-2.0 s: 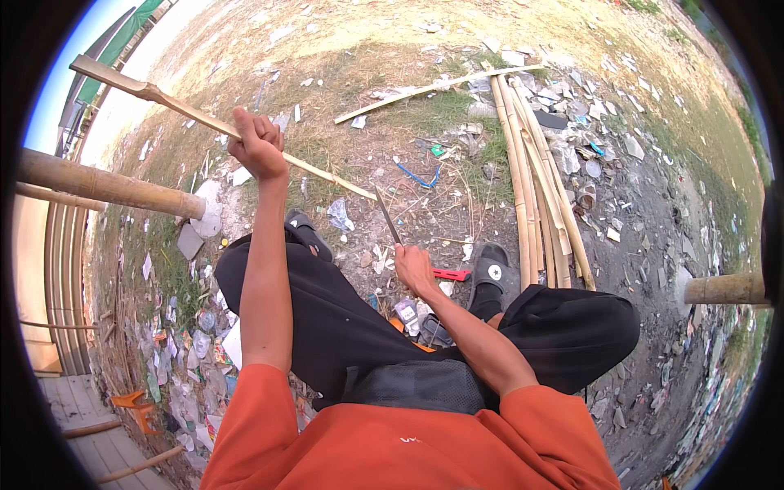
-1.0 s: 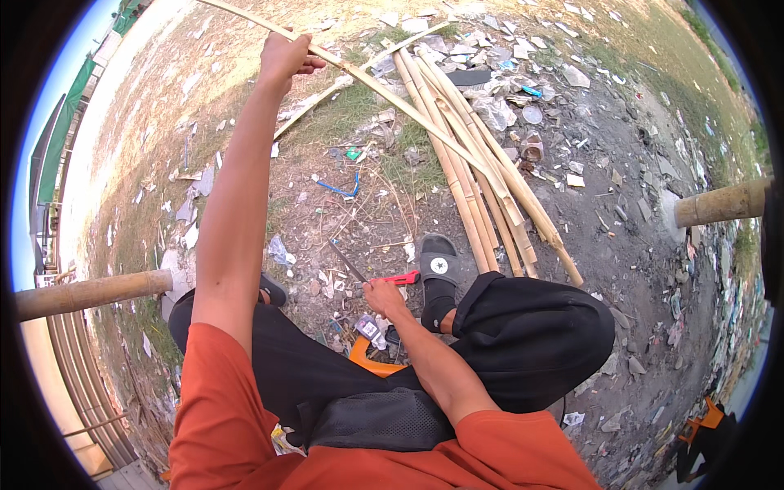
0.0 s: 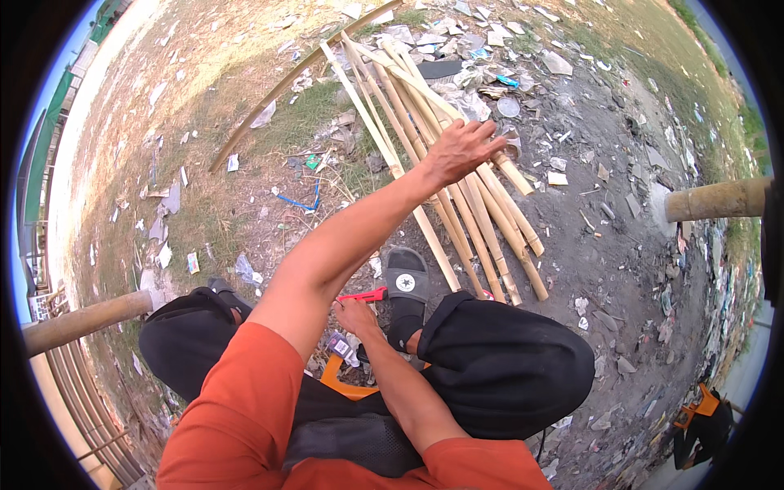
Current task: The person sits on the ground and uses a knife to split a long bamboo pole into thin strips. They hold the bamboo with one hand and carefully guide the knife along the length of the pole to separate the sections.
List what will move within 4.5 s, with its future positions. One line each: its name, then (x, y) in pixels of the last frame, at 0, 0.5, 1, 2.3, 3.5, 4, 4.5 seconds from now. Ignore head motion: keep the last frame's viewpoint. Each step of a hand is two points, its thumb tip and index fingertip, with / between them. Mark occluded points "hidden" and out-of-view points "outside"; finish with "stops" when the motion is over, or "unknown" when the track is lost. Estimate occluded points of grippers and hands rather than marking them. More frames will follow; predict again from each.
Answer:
long knife with dark blade: (309, 279) (303, 276) (283, 319) (207, 309) (174, 288) (129, 292) (187, 302)
wide split bamboo strip: (443, 107) (174, 65) (98, 327) (93, 345) (79, 368) (80, 361) (77, 361)
right hand: (336, 304)/(345, 308) (320, 293)/(340, 300) (311, 341)/(329, 320) (243, 333)/(275, 362) (205, 313)/(245, 327) (154, 342)/(188, 349) (207, 304)/(234, 341)

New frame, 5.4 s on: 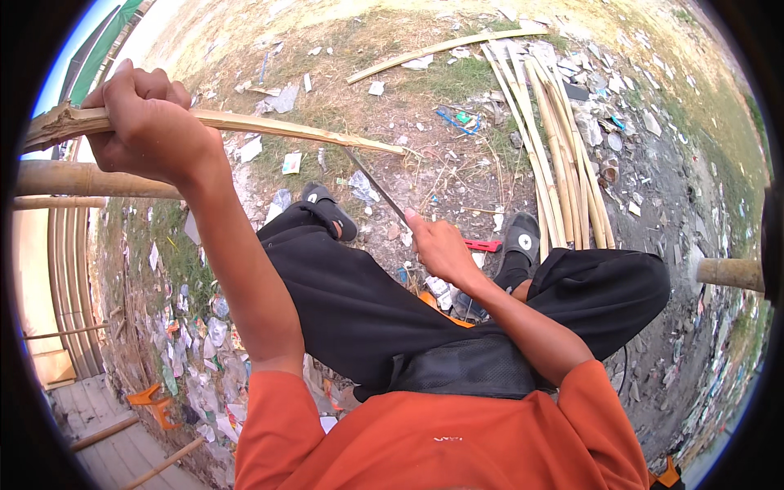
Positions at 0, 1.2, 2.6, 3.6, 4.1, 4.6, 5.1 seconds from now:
long knife with dark blade: (383, 195) (403, 134) (423, 175) (408, 161) (428, 168) (415, 164) (432, 126)
wide split bamboo strip: (257, 125) (280, 101) (282, 88) (303, 92) (307, 89) (295, 90) hidden
left hand: (128, 64)/(132, 90) (109, 44)/(121, 58) (104, 56)/(172, 13) (119, 42)/(160, 22) (139, 13)/(177, 11) (154, 23)/(181, 52) unknown
right hand: (412, 215)/(423, 253) (436, 180)/(450, 223) (439, 190)/(446, 225) (419, 181)/(427, 207) (441, 175)/(442, 203) (426, 185)/(434, 209) (433, 164)/(433, 191)

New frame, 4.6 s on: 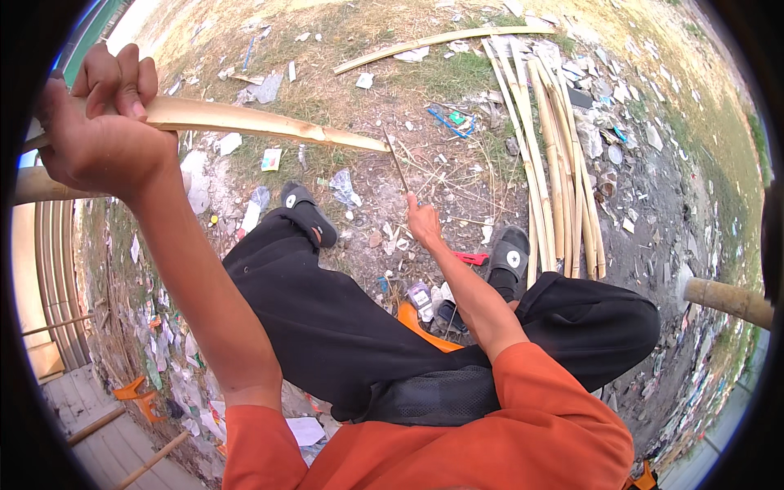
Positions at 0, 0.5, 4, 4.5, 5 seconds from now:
long knife with dark blade: (398, 168) (419, 131) (364, 105) (387, 178) (379, 192)
wide split bamboo strip: (239, 120) hidden hidden (195, 136) (152, 140)
right hand: (409, 192)/(416, 216) (417, 175)/(416, 201) (386, 125)/(390, 159) (400, 192)/(403, 222) (389, 210)/(396, 233)

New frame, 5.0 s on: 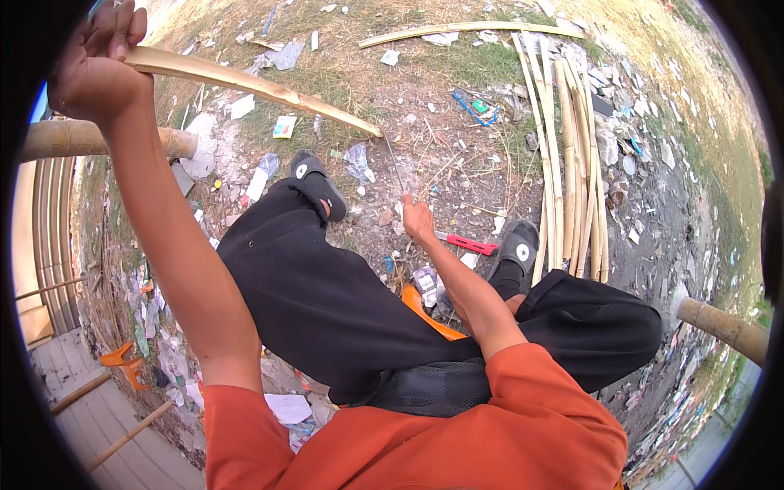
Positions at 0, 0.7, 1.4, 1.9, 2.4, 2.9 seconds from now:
long knife with dark blade: (397, 171) (443, 94) outside (361, 112) (378, 113) (388, 59)
wide split bamboo strip: (177, 77) (94, 82) (495, 34) (318, 43) (296, 62) (248, 23)
right hand: (406, 191)/(409, 215) (413, 111)/(395, 127) (526, 6)/(522, 15) (409, 179)/(408, 158) (407, 188)/(404, 173) (417, 122)/(421, 107)

